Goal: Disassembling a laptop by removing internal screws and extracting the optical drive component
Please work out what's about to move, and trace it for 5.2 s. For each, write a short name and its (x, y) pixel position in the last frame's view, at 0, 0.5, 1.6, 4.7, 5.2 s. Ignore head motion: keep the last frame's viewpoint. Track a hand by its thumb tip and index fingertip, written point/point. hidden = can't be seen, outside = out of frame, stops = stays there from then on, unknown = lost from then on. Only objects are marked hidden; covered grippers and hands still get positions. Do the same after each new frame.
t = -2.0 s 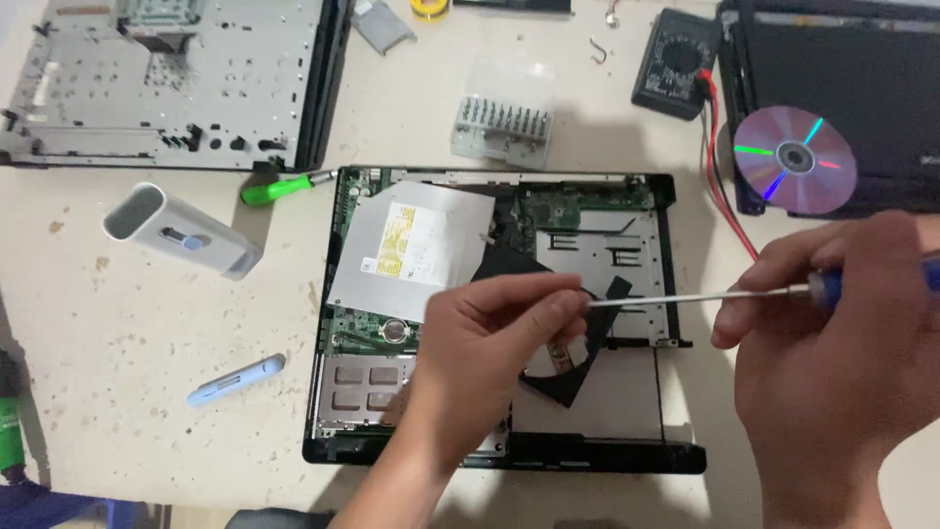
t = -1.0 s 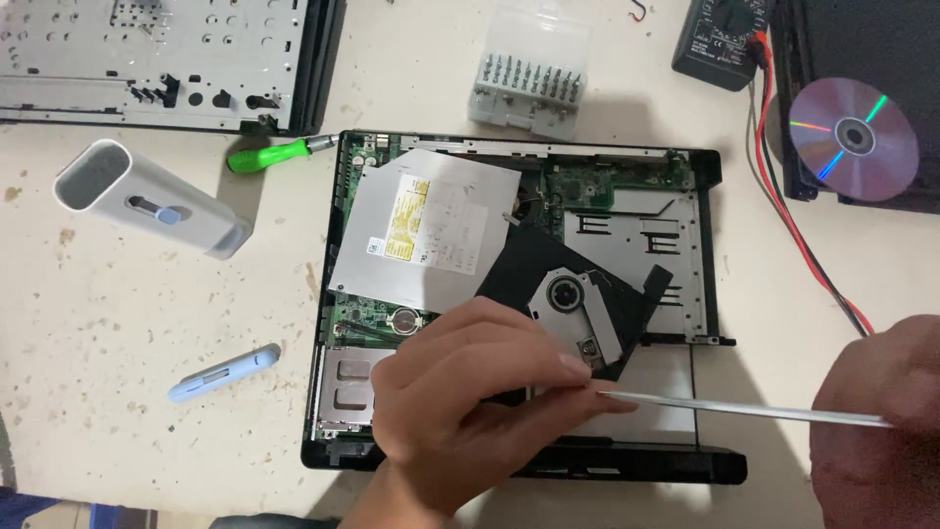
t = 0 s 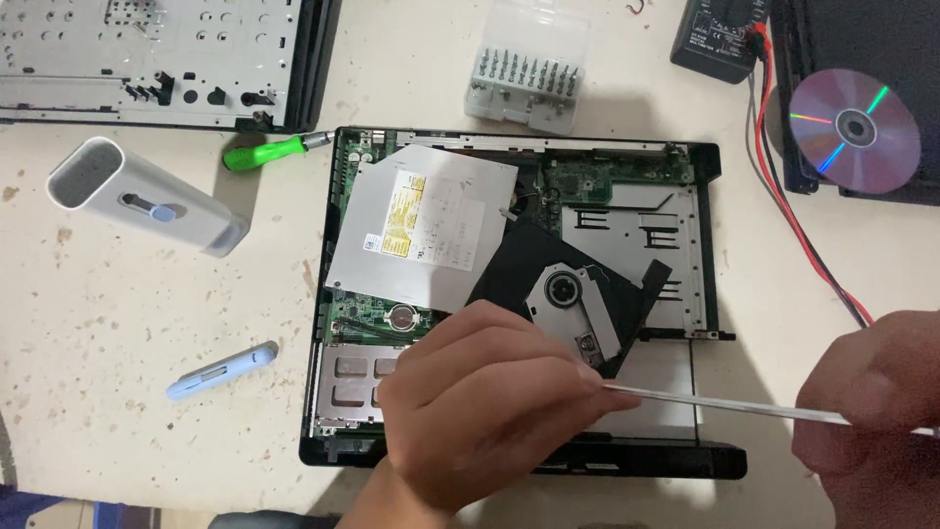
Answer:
blue and grey screwdriver: (834, 417) (834, 311) (749, 258) hidden hidden
left hand: (638, 390)/(587, 378) (576, 313)/(569, 295) (568, 310)/(568, 280) (586, 305)/(565, 247) (585, 306)/(564, 245)
right hand: (868, 400)/(891, 433) (854, 312)/(799, 327) (676, 206)/(672, 241) unknown

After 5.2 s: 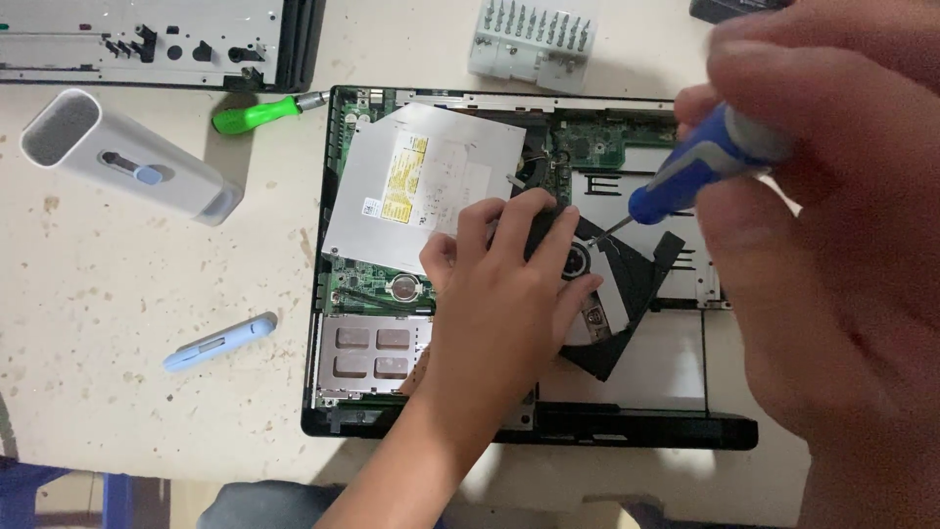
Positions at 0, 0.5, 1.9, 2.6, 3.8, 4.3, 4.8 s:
blue and grey screwdriver: hidden (721, 144) (724, 148) (765, 120) (742, 123) (762, 123) (750, 109)
left hand: (591, 281)/(570, 216) (589, 280)/(572, 217) (586, 270)/(570, 216) (587, 271)/(587, 242) (594, 385)/(578, 202) (596, 381)/(579, 208) (601, 378)/(582, 210)

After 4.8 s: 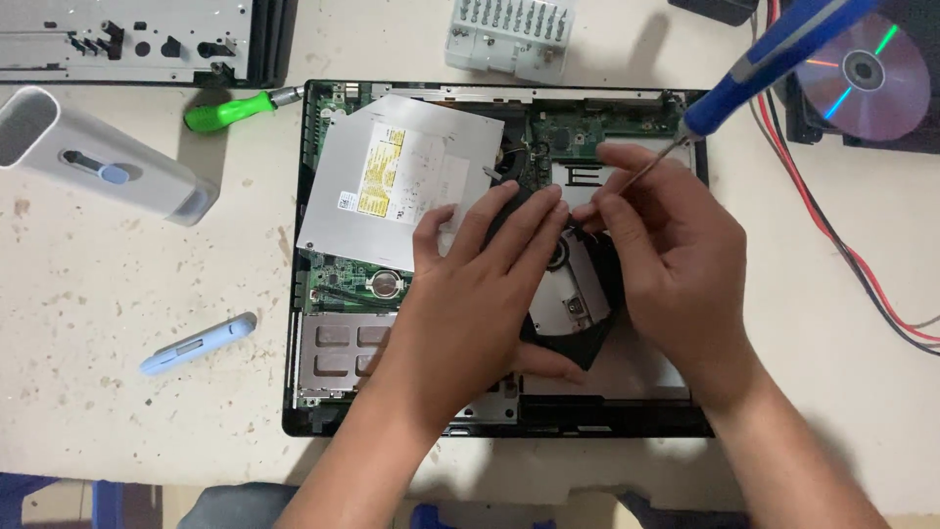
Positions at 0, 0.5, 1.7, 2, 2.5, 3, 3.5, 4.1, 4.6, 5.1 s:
blue and grey screwdriver: (720, 103) (711, 119) (739, 146) (763, 166) (794, 183) (884, 195) (887, 228) (863, 303) (856, 233) (819, 323)
clear plastic screwdriver bit case: (510, 31) (510, 31) (510, 31) (510, 31) (510, 31) (510, 31) (504, 31) outside (462, 161) (518, 174)
left hand: (582, 377)/(557, 208) (579, 375)/(558, 208) (580, 380)/(561, 206) (595, 343)/(562, 206) (568, 251)/(576, 248) (476, 63)/(483, 45) (474, 85)/outside (474, 72)/outside (471, 257)/(406, 151) (509, 276)/(469, 174)
right hand: (614, 197)/(602, 156) (599, 205)/(590, 198) (604, 206)/(606, 198) (613, 209)/(617, 203) (606, 233)/(625, 213) (706, 168)/(732, 182) (814, 178)/(757, 169) (805, 208)/(833, 165) outside/(877, 206) (822, 256)/(834, 319)

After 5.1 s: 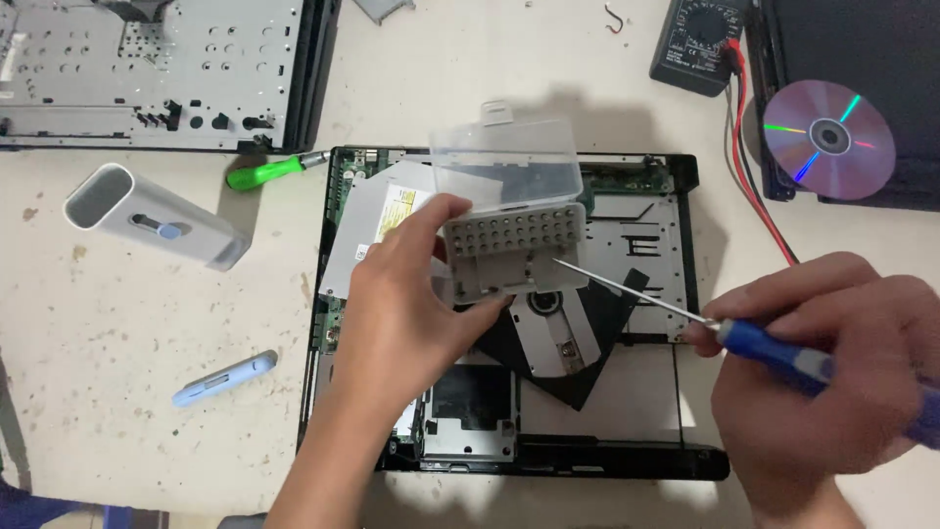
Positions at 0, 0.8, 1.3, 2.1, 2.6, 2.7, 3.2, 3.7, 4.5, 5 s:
blue and grey screwdriver: (764, 347) (761, 326) (802, 280) (829, 291) (788, 314) (783, 315) (781, 316) (802, 326) (804, 337) (789, 323)
clear plastic screwdriver bit case: (510, 217) (510, 216) (490, 107) (516, 94) stops
left hand: (502, 305)/(468, 217) (505, 305)/(468, 218) (489, 184)/(450, 104) (554, 188)/(543, 150) (542, 265)/(550, 259) (543, 270)/(555, 264) (549, 293)/(554, 264) (549, 297)/(548, 252) (551, 294)/(558, 268) (552, 317)/(545, 265)
right hand: (764, 289)/(773, 343) (837, 280)/(779, 319) (898, 250)/(835, 275) (928, 253)/(847, 279) (907, 279)/(823, 293) (907, 277)/(825, 295) (888, 279)/(820, 299) (925, 318)/(842, 309) (859, 330)/(843, 316) (854, 299)/(823, 308)

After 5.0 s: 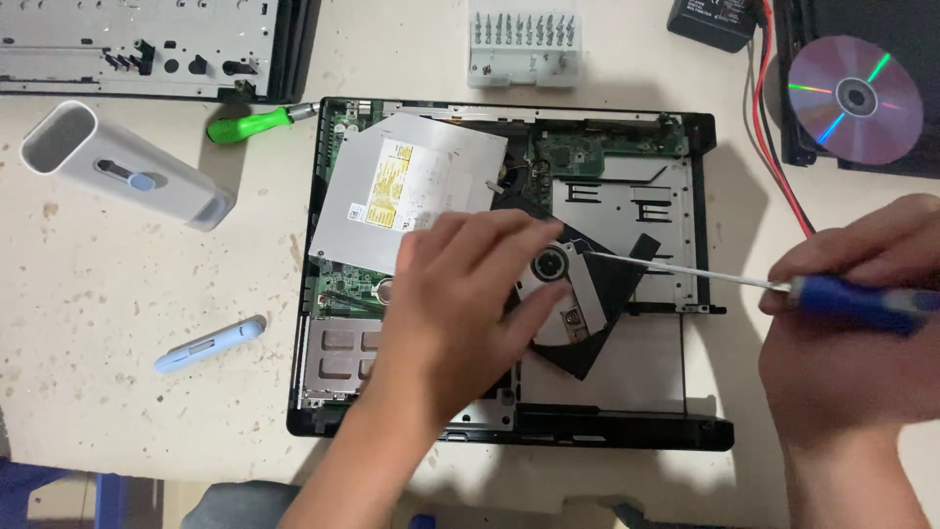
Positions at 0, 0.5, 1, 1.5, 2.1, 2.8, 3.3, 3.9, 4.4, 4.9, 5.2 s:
blue and grey screwdriver: (820, 294) (742, 294) (699, 235) (677, 119) (693, 165) (662, 179) (690, 179) (687, 167) (673, 171) (680, 186) (708, 182)
left hand: (559, 287)/(554, 229) (566, 307)/(551, 253) (564, 305)/(553, 259) (563, 309)/(549, 264) (564, 308)/(551, 257) (562, 305)/(553, 249) stops
right hand: (899, 268)/(857, 278) (815, 224)/(767, 307) (720, 128)/(728, 194) (544, 117)/(696, 83) (628, 159)/(780, 80) (664, 199)/(794, 139) (691, 152)/(806, 81) (706, 159)/(793, 95) (729, 127)/(794, 64) (761, 100)/(802, 37) (791, 88)/(815, 43)

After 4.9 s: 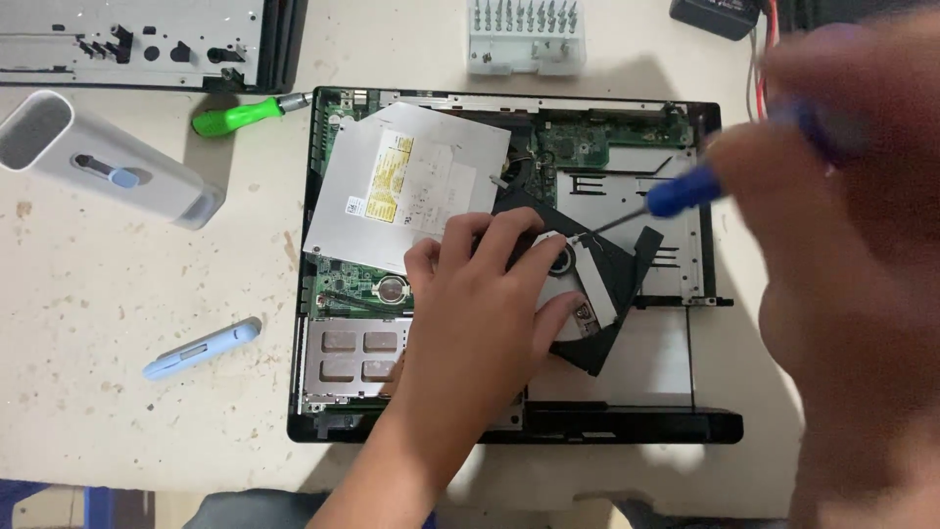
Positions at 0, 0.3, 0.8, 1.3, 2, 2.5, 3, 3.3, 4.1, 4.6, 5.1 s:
blue and grey screwdriver: (696, 187) (723, 182) (718, 169) (719, 182) (717, 175) (719, 185) (723, 167) (725, 175) (731, 179) (709, 170) (669, 184)
left hand: (569, 301)/(558, 248) (571, 303)/(559, 247) (571, 305)/(564, 249) (571, 303)/(564, 249) (572, 304)/(565, 250) (573, 302)/(565, 247) (572, 303)/(563, 237) (573, 301)/(561, 242) (570, 305)/(561, 243) (569, 300)/(566, 202) (598, 298)/(561, 213)
right hand: (783, 98)/(829, 33) (813, 86)/(839, 39) (811, 99)/(840, 53) (782, 112)/(815, 59) (771, 128)/(808, 67) (755, 129)/(799, 62) (763, 135)/(810, 62) (775, 146)/(828, 58) (793, 118)/(829, 49) (770, 108)/(816, 44) (764, 118)/(818, 56)

